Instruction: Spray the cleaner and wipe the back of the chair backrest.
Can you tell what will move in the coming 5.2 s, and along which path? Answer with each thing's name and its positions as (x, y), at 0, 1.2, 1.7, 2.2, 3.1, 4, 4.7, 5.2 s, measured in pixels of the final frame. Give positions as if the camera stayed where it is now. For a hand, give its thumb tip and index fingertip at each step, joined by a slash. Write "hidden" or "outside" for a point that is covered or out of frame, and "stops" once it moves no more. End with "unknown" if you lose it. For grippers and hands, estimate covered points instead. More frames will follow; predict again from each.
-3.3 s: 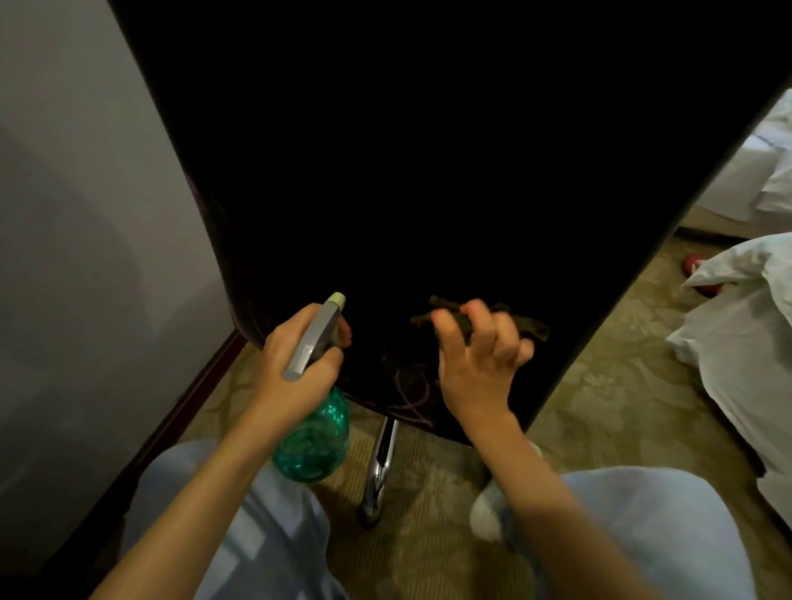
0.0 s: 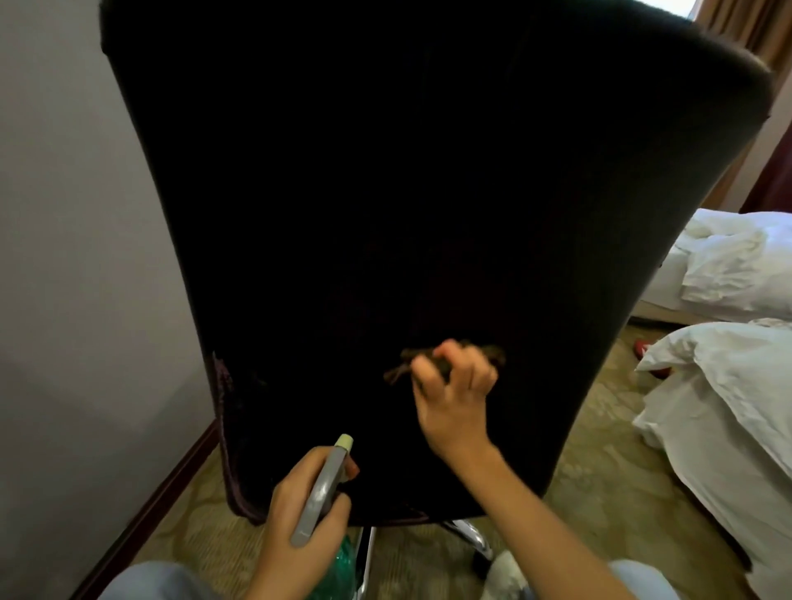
green spray bottle with grey trigger head: (327, 532) hidden hidden (276, 522) (226, 584) (195, 525) (221, 562) (228, 567)
dark green and brown cloth: (445, 362) hidden hidden (480, 262) (289, 380) (260, 381) (300, 480) (296, 355)

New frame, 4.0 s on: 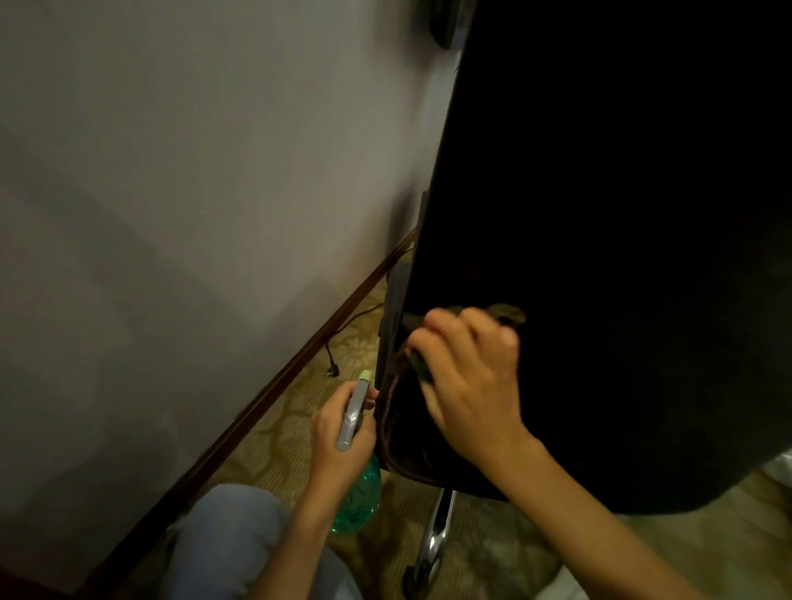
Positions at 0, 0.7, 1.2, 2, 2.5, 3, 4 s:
green spray bottle with grey trigger head: (354, 460) (380, 505) (380, 508) (380, 517) (376, 512) (386, 520) (376, 509)
dark green and brown cloth: (458, 332) (458, 441) (536, 314) (595, 362) (495, 437) (765, 236) (776, 281)
left hand: (369, 408)/(382, 392) (404, 459)/(419, 439) (397, 460)/(416, 451) (403, 465)/(418, 448) (391, 457)/(411, 432) (407, 461)/(419, 423) (392, 444)/(414, 416)
right hand: (424, 357)/(418, 324) (428, 458)/(423, 436) (478, 304)/(495, 304) (551, 352)/(575, 337) (470, 450)/(468, 430) (687, 230)/(743, 206) (741, 265)/(785, 254)

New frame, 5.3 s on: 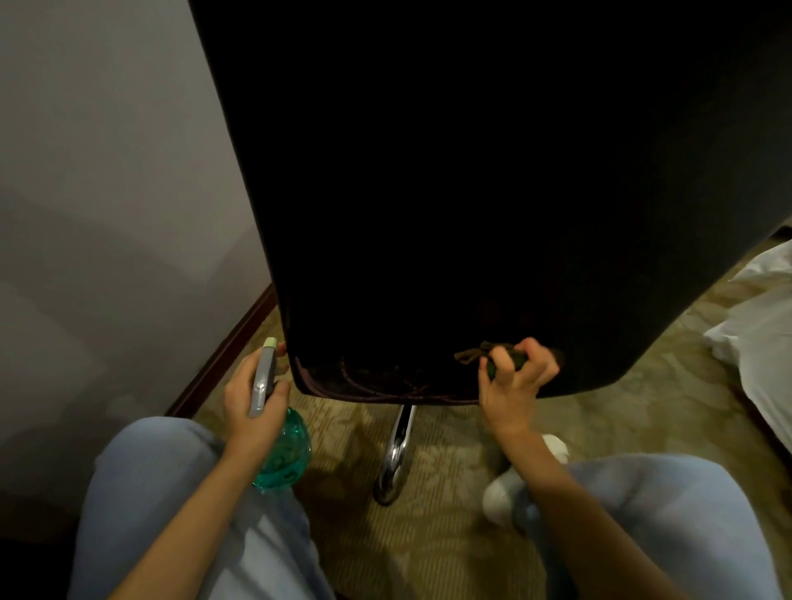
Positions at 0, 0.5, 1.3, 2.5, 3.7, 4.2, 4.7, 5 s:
green spray bottle with grey trigger head: (276, 423) (347, 531) (301, 517) (236, 449) (258, 439) (277, 444) (296, 434) (298, 432)
dark green and brown cloth: (507, 360) (577, 352) (496, 334) (296, 324) (357, 387) (340, 306) (378, 378) (387, 398)
left hand: (281, 378)/(276, 344) (377, 482)/(386, 466) (305, 463)/(307, 461) (231, 400)/(225, 381) (262, 396)/(256, 376) (283, 399)/(275, 379) (305, 393)/(300, 371) (309, 391)/(304, 371)
right hand: (488, 353)/(497, 345) (567, 346)/(583, 337) (483, 324)/(500, 313) (265, 348)/(251, 338) (355, 404)/(323, 392) (326, 321)/(309, 301) (386, 407)/(350, 377) (383, 417)/(357, 394)

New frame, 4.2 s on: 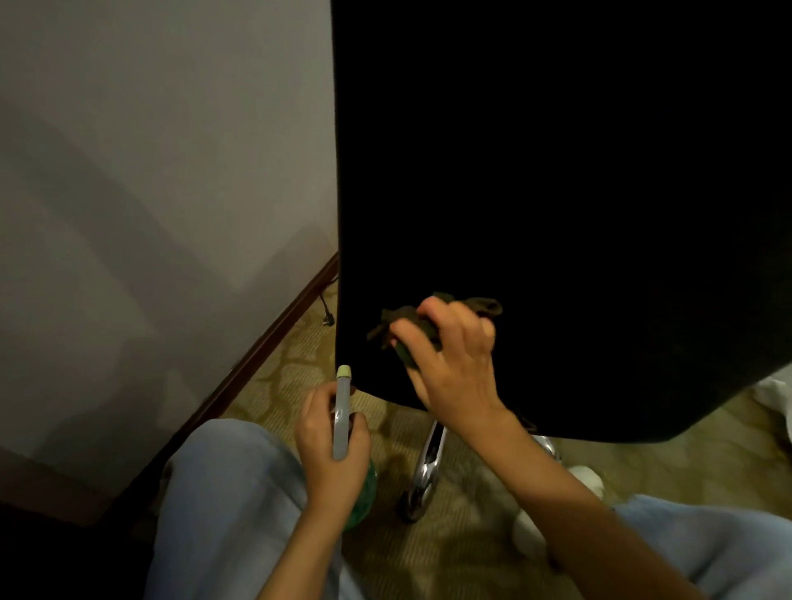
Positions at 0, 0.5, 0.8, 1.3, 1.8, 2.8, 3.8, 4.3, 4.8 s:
green spray bottle with grey trigger head: (350, 455) (369, 447) (371, 444) (389, 448) (404, 461) (420, 474) (432, 493) (541, 526) (451, 391)
dark green and brown cloth: (431, 322) (437, 394) (448, 416) (481, 390) (581, 382) (623, 322) (535, 412) hidden (665, 314)
left hand: (356, 409)/(352, 389) (377, 405)/(374, 381) (382, 403)/(379, 382) (399, 408)/(398, 385) (419, 424)/(419, 396) (431, 431)/(440, 405) (437, 437)/(457, 409) (583, 387)/(611, 322) (465, 326)/(495, 294)
right hand: (411, 335)/(403, 315) (441, 425)/(412, 391) (441, 435)/(420, 409) (472, 407)/(457, 384) (545, 374)/(554, 359) (574, 326)/(587, 306) (511, 455)/(499, 415) unknown

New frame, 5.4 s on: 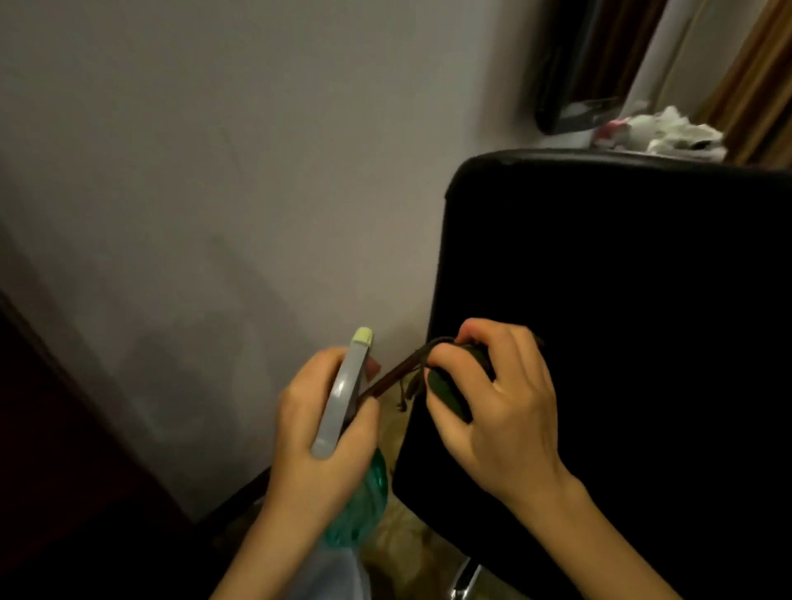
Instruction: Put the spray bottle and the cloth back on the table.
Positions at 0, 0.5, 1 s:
dark green and brown cloth: (464, 371) outside hidden
right hand: (436, 371)/(442, 345) outside unknown

